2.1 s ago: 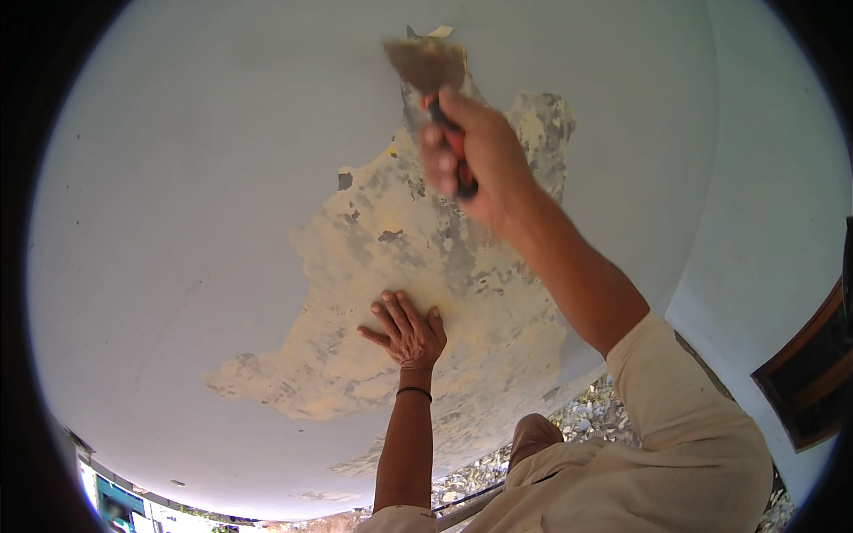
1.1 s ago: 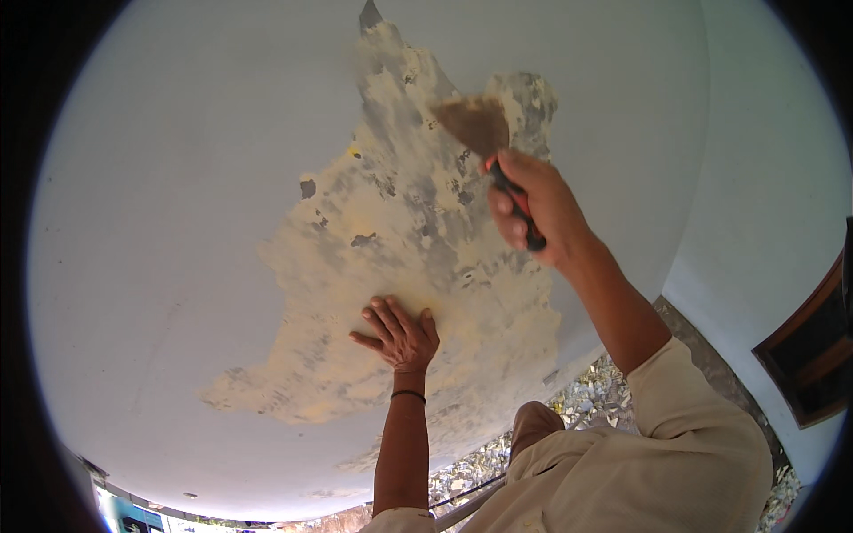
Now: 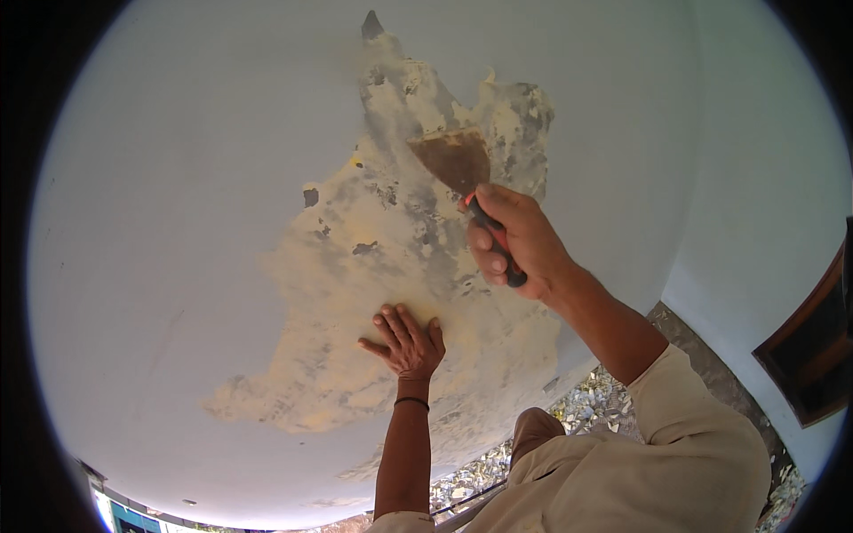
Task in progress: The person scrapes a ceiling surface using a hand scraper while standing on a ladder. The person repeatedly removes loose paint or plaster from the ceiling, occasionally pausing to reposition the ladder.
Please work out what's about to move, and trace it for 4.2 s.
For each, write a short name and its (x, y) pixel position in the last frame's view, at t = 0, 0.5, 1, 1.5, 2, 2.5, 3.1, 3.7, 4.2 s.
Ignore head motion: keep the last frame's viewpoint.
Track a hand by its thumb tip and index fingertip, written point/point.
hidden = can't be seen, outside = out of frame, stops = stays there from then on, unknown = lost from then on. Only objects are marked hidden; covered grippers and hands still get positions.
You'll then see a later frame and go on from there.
metal scraper with red and black handle: (471, 195) (496, 131) (509, 151) (547, 80) (540, 85) (572, 86) (535, 156) (526, 130) (512, 96)
right hand: (484, 173)/(469, 196) (512, 119)/(492, 139) (525, 141)/(506, 159) (556, 81)/(537, 90) (549, 90)/(528, 100) (581, 85)/(568, 93) (539, 154)/(533, 181) (529, 126)/(522, 154) (517, 91)/(509, 119)

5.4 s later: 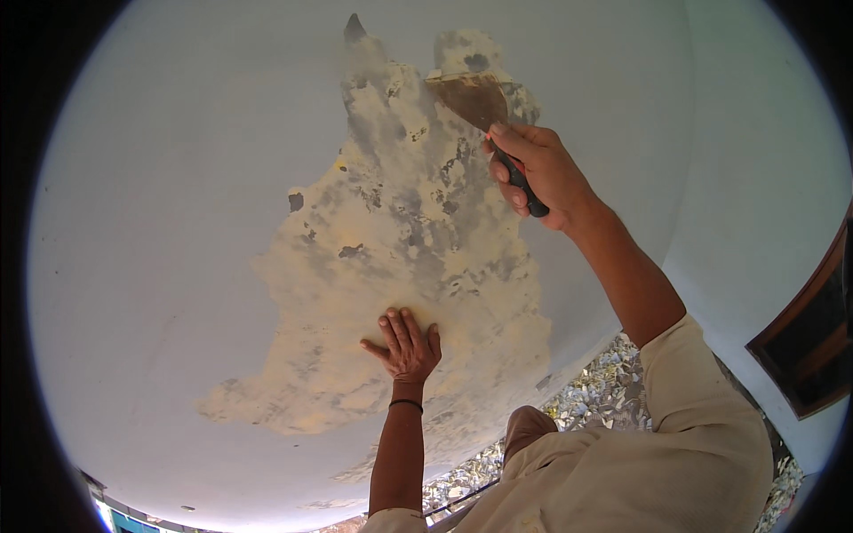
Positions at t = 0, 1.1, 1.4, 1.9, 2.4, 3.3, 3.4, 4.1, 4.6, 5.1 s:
metal scraper with red and black handle: (494, 131) (483, 139) (471, 109) (464, 134) (462, 113) (499, 111) (490, 89) (465, 103) (436, 102) (453, 4)
right hand: (500, 131)/(495, 160) (479, 115)/(475, 147) (470, 96)/(467, 129) (467, 117)/(464, 148) (462, 102)/(462, 135) (495, 98)/(499, 126) (490, 85)/(495, 113) (460, 91)/(465, 123) (437, 103)/(434, 136) (456, 3)/(446, 17)

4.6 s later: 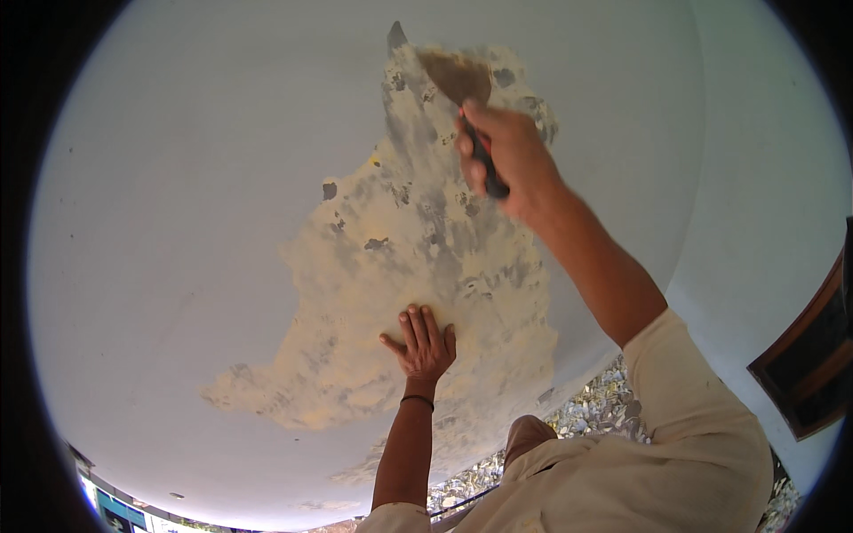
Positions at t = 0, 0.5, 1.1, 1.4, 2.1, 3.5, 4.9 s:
metal scraper with red and black handle: (467, 111) (485, 21) (579, 355) (549, 377) (436, 516) outside (481, 511)
left hand: (447, 327)/(422, 307) (451, 326)/(425, 305) (452, 329)/(428, 304) (447, 351)/(415, 330) outside outside outside
right hand: (467, 112)/(462, 142) (487, 20)/(478, 33) (567, 357)/(573, 359) (539, 393)/(543, 390) (440, 532)/(434, 530) outside (475, 527)/(464, 520)

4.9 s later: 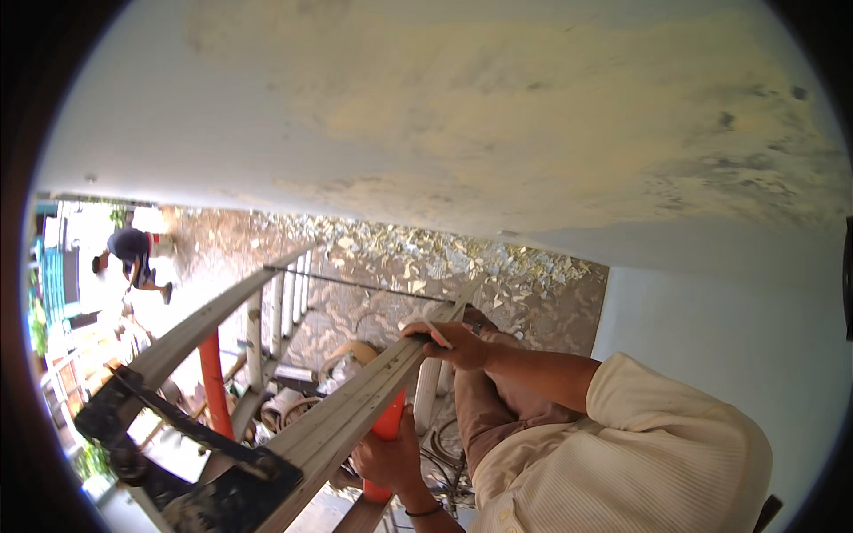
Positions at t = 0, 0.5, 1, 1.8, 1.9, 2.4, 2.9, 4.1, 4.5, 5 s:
metal scraper with red and black handle: (436, 338) (534, 290) (775, 236) (826, 234) (825, 230) (820, 209) hidden hidden hidden hidden
left hand: (405, 407)/(356, 413) (393, 394)/(360, 412) (379, 375)/(348, 384) (458, 388)/(440, 369) (565, 295)/(569, 239) unknown
right hand: (421, 354)/(410, 334) (525, 311)/(531, 305) (773, 248)/(764, 226) (828, 240)/(815, 221) (827, 241)/(815, 223) (824, 220)/(811, 191) unknown

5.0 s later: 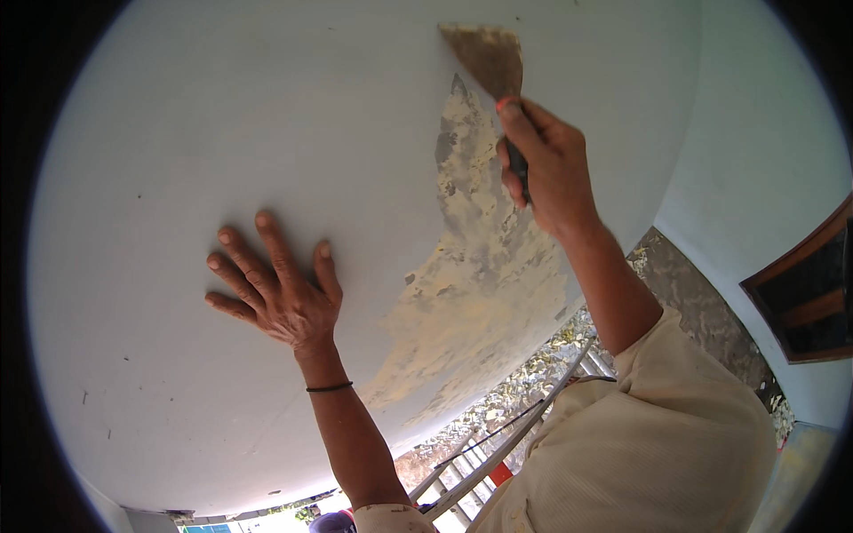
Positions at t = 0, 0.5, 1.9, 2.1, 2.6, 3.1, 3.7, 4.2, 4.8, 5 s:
metal scraper with red and black handle: (507, 100) (528, 201) (558, 103) (522, 215) (522, 179) (519, 155) (524, 169) (516, 209) (523, 147) (521, 171)
right hand: (507, 113)/(492, 133) (530, 211)/(515, 221) (560, 107)/(543, 111) (526, 213)/(512, 219) (524, 184)/(509, 197) (523, 161)/(509, 179) (525, 167)/(508, 175) (517, 205)/(504, 208) (522, 154)/(508, 161) (523, 169)/(509, 181)

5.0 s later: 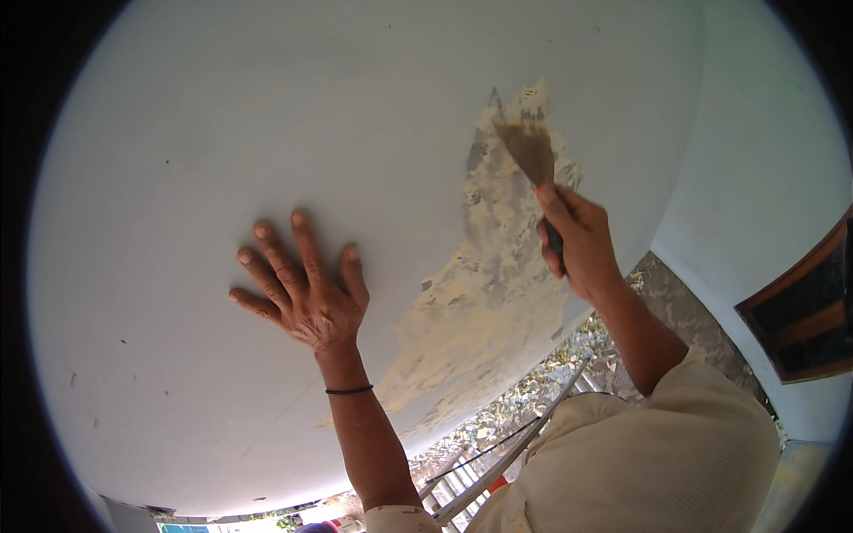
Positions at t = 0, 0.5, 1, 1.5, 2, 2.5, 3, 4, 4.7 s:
metal scraper with red and black handle: (544, 184) (545, 162) (544, 160) (540, 172) (544, 182) (542, 230) (565, 195) (568, 176) (576, 155)
right hand: (547, 181)/(530, 194) (547, 169)/(531, 176) (544, 166)/(527, 181) (542, 165)/(524, 174) (549, 171)/(531, 179) (548, 221)/(531, 231) (565, 194)/(547, 207) (572, 169)/(555, 184) (575, 157)/(558, 171)

